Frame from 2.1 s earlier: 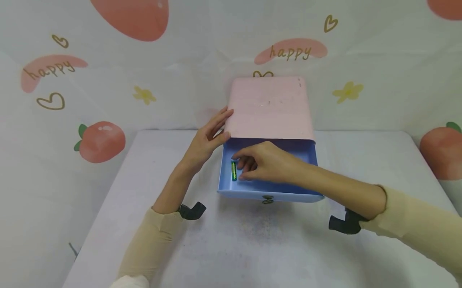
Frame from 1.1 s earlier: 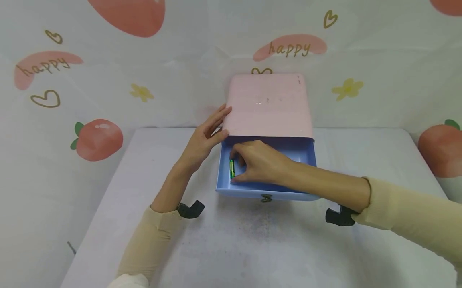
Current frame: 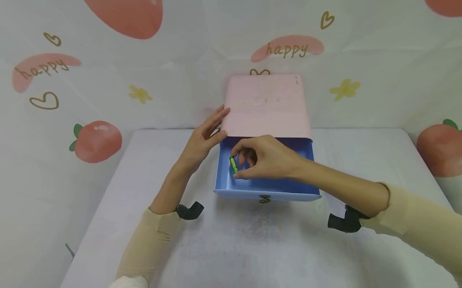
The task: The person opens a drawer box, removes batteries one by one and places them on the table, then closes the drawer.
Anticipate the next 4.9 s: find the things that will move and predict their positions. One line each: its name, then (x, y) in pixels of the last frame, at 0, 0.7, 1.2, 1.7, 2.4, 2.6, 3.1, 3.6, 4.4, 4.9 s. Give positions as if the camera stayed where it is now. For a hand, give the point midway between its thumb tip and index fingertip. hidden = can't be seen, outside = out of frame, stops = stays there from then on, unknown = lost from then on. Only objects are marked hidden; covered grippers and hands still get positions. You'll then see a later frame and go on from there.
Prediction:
green and yellow battery: (234, 166) (242, 162) (259, 153) (273, 148) (296, 142) (304, 141) (315, 140) (323, 144) (329, 151) (329, 155)
right hand: (232, 170) (241, 165) (258, 158) (273, 154) (298, 146) (306, 145) (316, 143) (325, 147) (331, 154) (330, 158)

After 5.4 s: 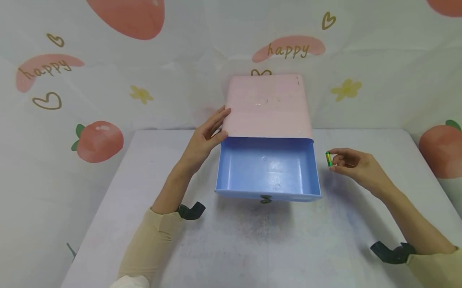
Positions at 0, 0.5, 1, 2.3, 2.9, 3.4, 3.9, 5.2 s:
green and yellow battery: (329, 160) (327, 165) (326, 169) (323, 173) stops
right hand: (330, 162) (328, 168) (327, 172) (323, 176) (325, 174) (327, 179) (325, 189) (294, 215)

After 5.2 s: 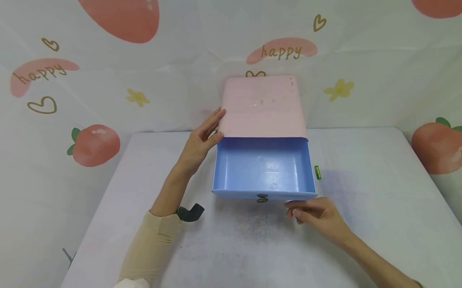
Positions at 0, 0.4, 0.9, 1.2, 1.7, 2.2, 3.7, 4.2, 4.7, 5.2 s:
blue drawer with ring pull: (263, 169) (263, 169) (263, 169) (263, 169) (263, 169) (263, 169) (264, 169) (264, 165) (263, 159) (263, 157)
right hand: (291, 213) (279, 215) (269, 213) (264, 212) (254, 212) (250, 213) (250, 210) (254, 205) (254, 192) (251, 182)

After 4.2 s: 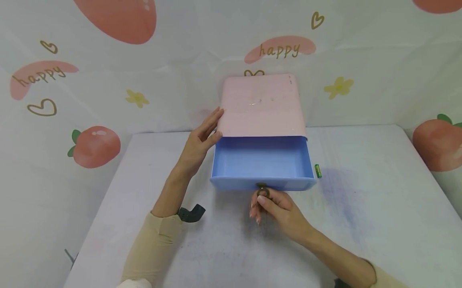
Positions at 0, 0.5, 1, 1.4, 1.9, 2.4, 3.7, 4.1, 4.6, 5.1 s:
blue drawer with ring pull: (263, 164) (262, 159) (262, 156) (262, 152) (261, 149) (262, 147) stops
right hand: (254, 205) (254, 191) (250, 181) (249, 173) (249, 166) (249, 161) (249, 157) (248, 157) (250, 160) (252, 165)

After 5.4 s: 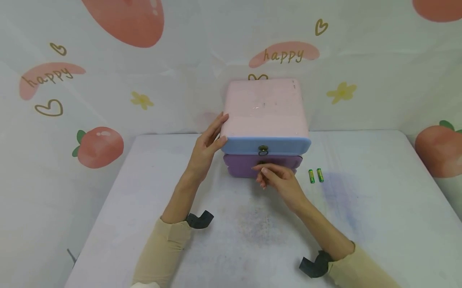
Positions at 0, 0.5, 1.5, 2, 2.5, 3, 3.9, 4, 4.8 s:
purple drawer with ring pull: (263, 163) (263, 163) (263, 163) (263, 162) (262, 162) (263, 166) (263, 172) (264, 173) (265, 177)
right hand: (257, 171) (258, 174) (258, 174) (255, 172) (255, 171) (255, 177) (256, 193) (256, 194) (259, 205)

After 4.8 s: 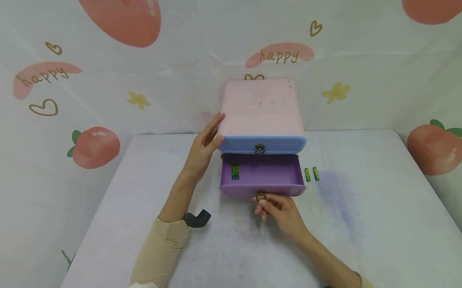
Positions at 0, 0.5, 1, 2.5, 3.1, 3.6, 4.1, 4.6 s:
right hand: (256, 203) (256, 209) (253, 215) (255, 212) (254, 219) (255, 220) (257, 227) (260, 228)

